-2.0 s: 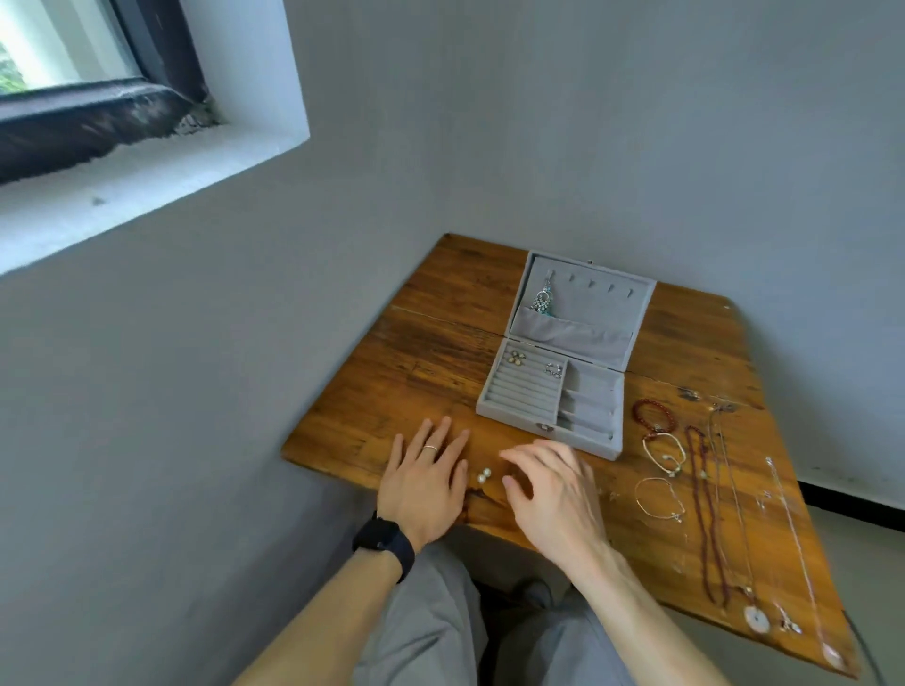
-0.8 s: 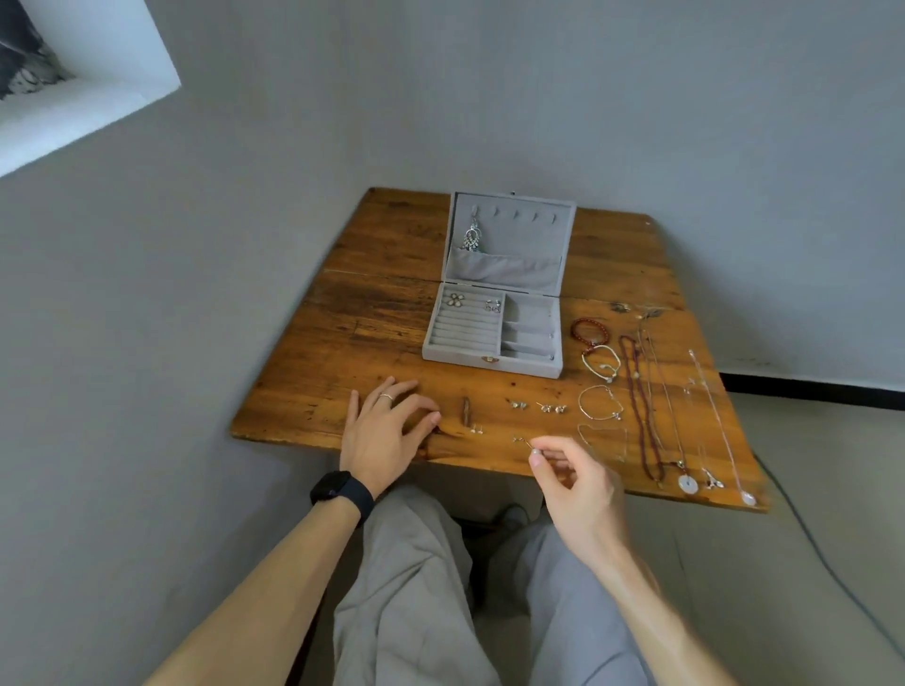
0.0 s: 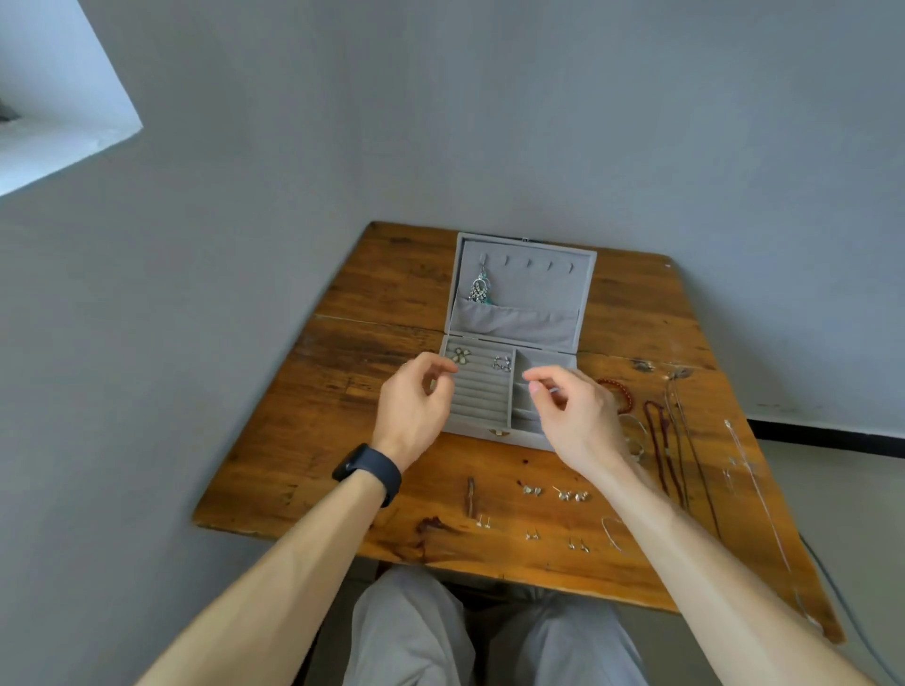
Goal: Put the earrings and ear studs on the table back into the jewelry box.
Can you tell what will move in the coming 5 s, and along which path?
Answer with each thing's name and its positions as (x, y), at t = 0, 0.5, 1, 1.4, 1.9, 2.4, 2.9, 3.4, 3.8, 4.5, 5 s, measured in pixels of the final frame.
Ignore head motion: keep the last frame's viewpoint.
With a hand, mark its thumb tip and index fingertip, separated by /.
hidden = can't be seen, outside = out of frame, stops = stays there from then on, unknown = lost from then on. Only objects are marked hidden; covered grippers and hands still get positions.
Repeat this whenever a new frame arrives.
left hand: (445, 374)/(456, 367) (453, 384)/(461, 376) (451, 386)/(455, 374) (475, 369)/(483, 365) (493, 379)/(496, 374) (496, 378)/(501, 367) (489, 388)/(497, 367) (531, 480)/(532, 457) (524, 478)/(525, 468) (380, 433)/(379, 429) (380, 434)/(383, 425)
right hand: (536, 386)/(526, 377) (506, 376)/(503, 369) (504, 383)/(497, 375) (530, 424)/(536, 403) (537, 428)/(538, 401) (537, 427)/(538, 403) (553, 419)/(552, 389) (545, 499)/(545, 474) (537, 497)/(536, 484) (491, 418)/(484, 407) (473, 383)/(471, 381)

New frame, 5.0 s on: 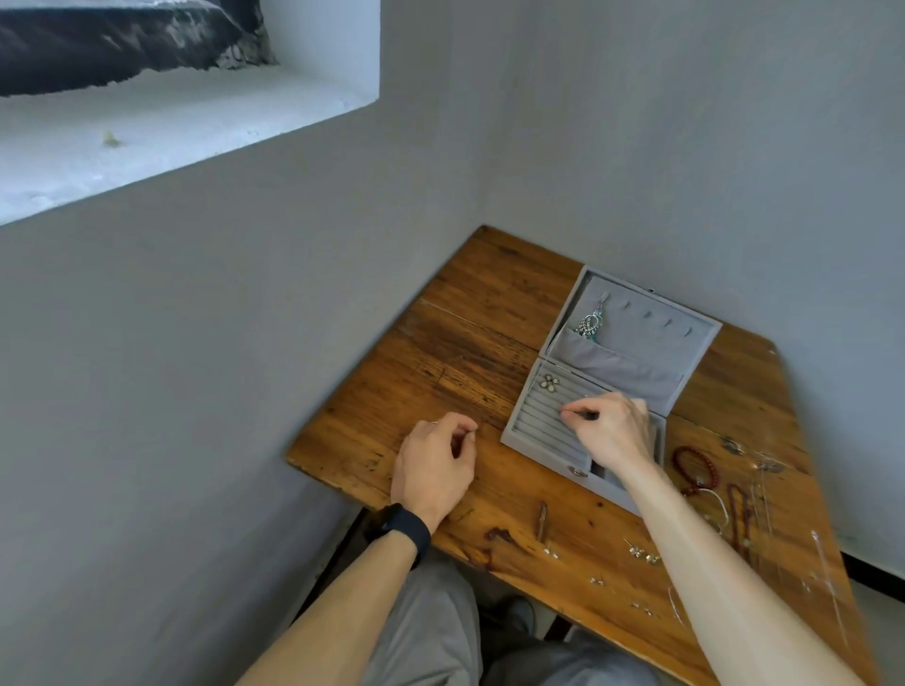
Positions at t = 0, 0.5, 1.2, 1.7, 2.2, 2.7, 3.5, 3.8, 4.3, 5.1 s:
beaded metal earring: (648, 556) (648, 556) (648, 556) (648, 556) (648, 556) (648, 556) (648, 556) (649, 558) (584, 489) hidden
beaded metal earring: (636, 550) (636, 550) (636, 550) (636, 550) (636, 550) (636, 550) (636, 550) (577, 504) (482, 432) (481, 429)
left hand: (471, 433)/(475, 425) (472, 433)/(477, 427) (558, 400)/(565, 398) (563, 409)/(568, 412) (566, 401)/(563, 401) (563, 415)/(570, 398) (640, 554)/(642, 524) (638, 534)/(637, 523) (483, 436)/(485, 427) (482, 434)/(482, 427)
right hand: (565, 412)/(561, 408) (563, 412)/(566, 408) (604, 451)/(619, 425) (605, 453)/(622, 425) (606, 453)/(622, 424) (605, 453)/(620, 426) (655, 573)/(668, 547) (654, 570)/(658, 557) (589, 502)/(587, 490) (535, 392)/(534, 386)

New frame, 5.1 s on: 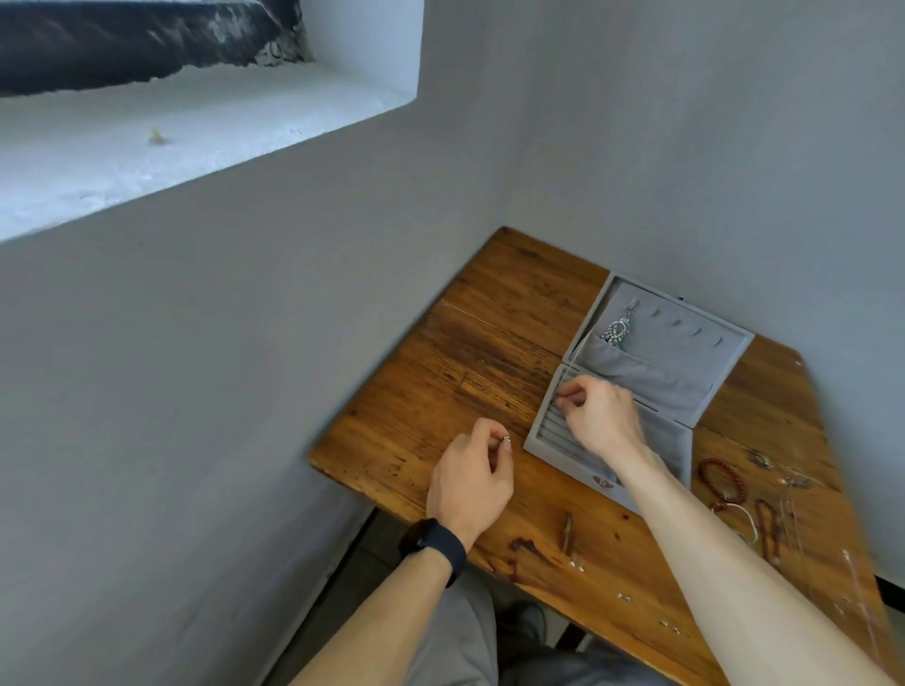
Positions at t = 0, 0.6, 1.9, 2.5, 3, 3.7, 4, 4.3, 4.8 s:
beaded metal earring: (506, 437) (507, 440) hidden hidden hidden (564, 406) stops
left hand: (507, 443)/(506, 435) (508, 443)/(507, 436) (508, 447)/(510, 437) (576, 382)/(578, 379) (568, 397)/(565, 393) (562, 411)/(573, 389) (548, 432)/(551, 392) (546, 510)/(543, 455) (539, 524)/(534, 472)
right hand: (559, 400)/(558, 394) (567, 398)/(555, 391) (570, 396)/(566, 390) (611, 457)/(626, 437) (618, 459)/(625, 450) (621, 460)/(634, 441) (656, 462)/(659, 439) (629, 542)/(637, 513) (580, 579)/(584, 565)

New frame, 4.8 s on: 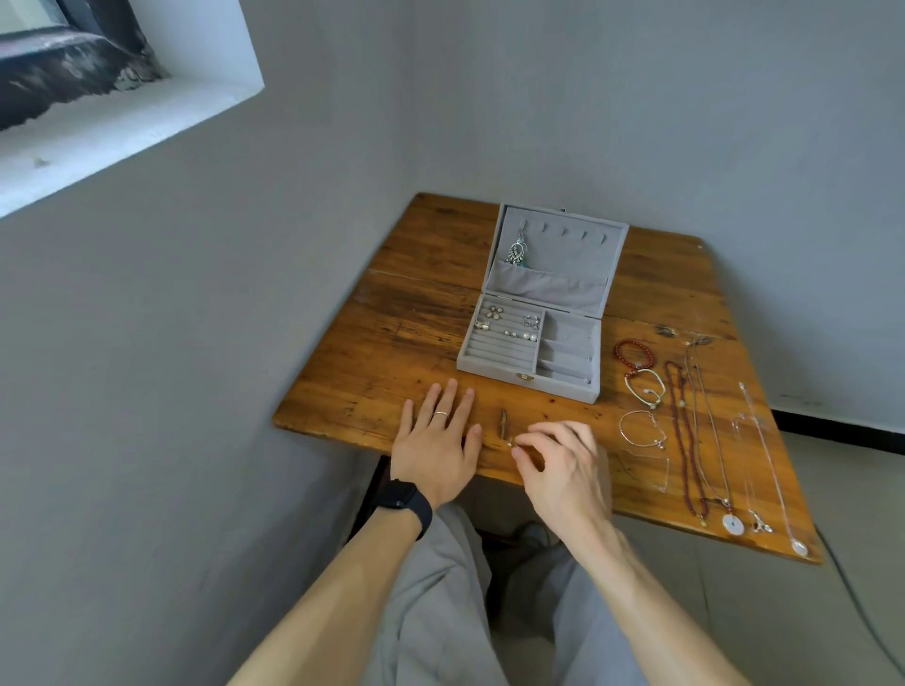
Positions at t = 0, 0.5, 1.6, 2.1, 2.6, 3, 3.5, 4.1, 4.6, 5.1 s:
small white ear stud: (511, 444) hidden hidden hidden hidden hidden hidden hidden (480, 352) (480, 352)
left hand: (475, 421)/(465, 383) (480, 428)/(482, 401) (478, 337)/(473, 339) (478, 342)/(475, 335) (478, 348)/(469, 338) (468, 351)/(463, 337) (470, 355)/(458, 335) (468, 354)/(456, 334) (476, 409)/(454, 370) (525, 446)/(513, 402)
right hand: (517, 455)/(519, 443) (559, 480)/(555, 470) (572, 485)/(568, 483) (571, 487)/(568, 483) (571, 467)/(565, 461) (502, 340)/(498, 342) (482, 348)/(482, 349) (475, 341)/(478, 341) (569, 437)/(565, 427) (562, 464)/(564, 452)

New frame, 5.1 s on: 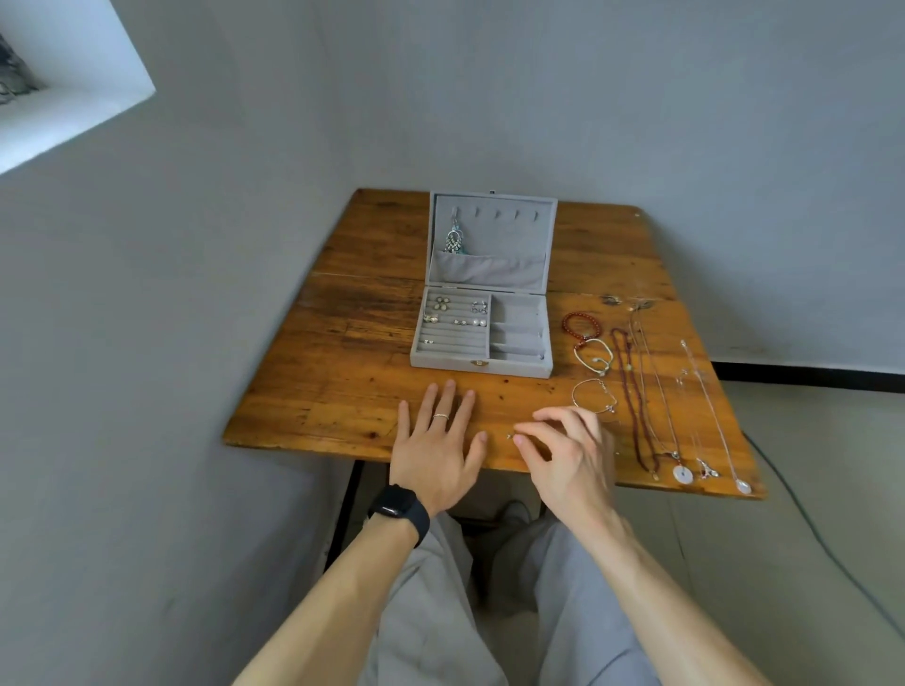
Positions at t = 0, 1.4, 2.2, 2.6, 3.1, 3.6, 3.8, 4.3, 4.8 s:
left hand: (481, 429)/(467, 387) (473, 393)/(475, 390) (470, 338)/(467, 340) (472, 335)/(472, 337) (459, 369)/(452, 329) (456, 372)/(448, 330) (452, 372)/(445, 330) (446, 384)/(434, 342) (449, 382)/(435, 334)
right hand: (520, 441)/(520, 429) (550, 448)/(546, 444) (466, 424)/(460, 421) (465, 426)/(459, 423) (488, 339)/(483, 342) (474, 342)/(474, 336) (482, 340)/(474, 342) (464, 345)/(465, 341) (517, 348)/(512, 343)

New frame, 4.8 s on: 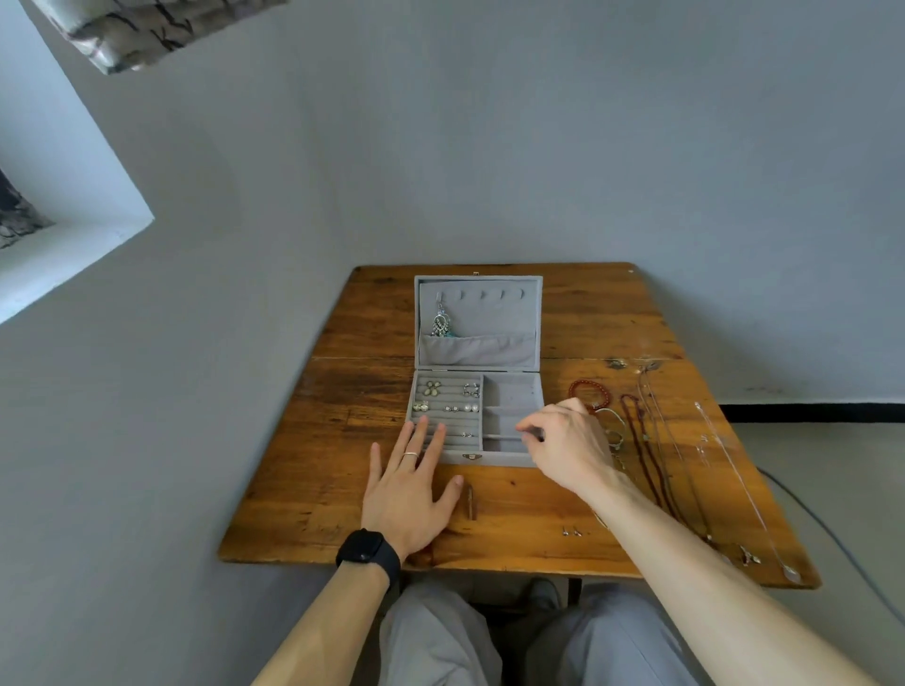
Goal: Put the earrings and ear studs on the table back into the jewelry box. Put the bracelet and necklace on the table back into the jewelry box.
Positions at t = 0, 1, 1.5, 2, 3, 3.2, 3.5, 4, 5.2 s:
red bead bracelet: (590, 395) (591, 395) (517, 379) (514, 390) stops
silver bangle bracelet: (611, 427) (600, 423) (591, 401) (571, 406) (510, 387) (512, 395) stops
left hand: (457, 472)/(440, 419) (584, 394)/(579, 391) (509, 362)/(507, 365) (497, 372)/(495, 373) (494, 433)/(477, 406) (493, 433)/(476, 406) (493, 434)/(476, 406) (482, 441)/(472, 406) (534, 505)/(517, 448)
right hand: (526, 428)/(520, 422) (603, 432)/(606, 422) (602, 398)/(600, 402) (587, 412)/(577, 407) (524, 367)/(519, 371) (523, 385)/(522, 376) (508, 400)/(504, 396) (544, 405)/(528, 389) (626, 576)/(630, 574)

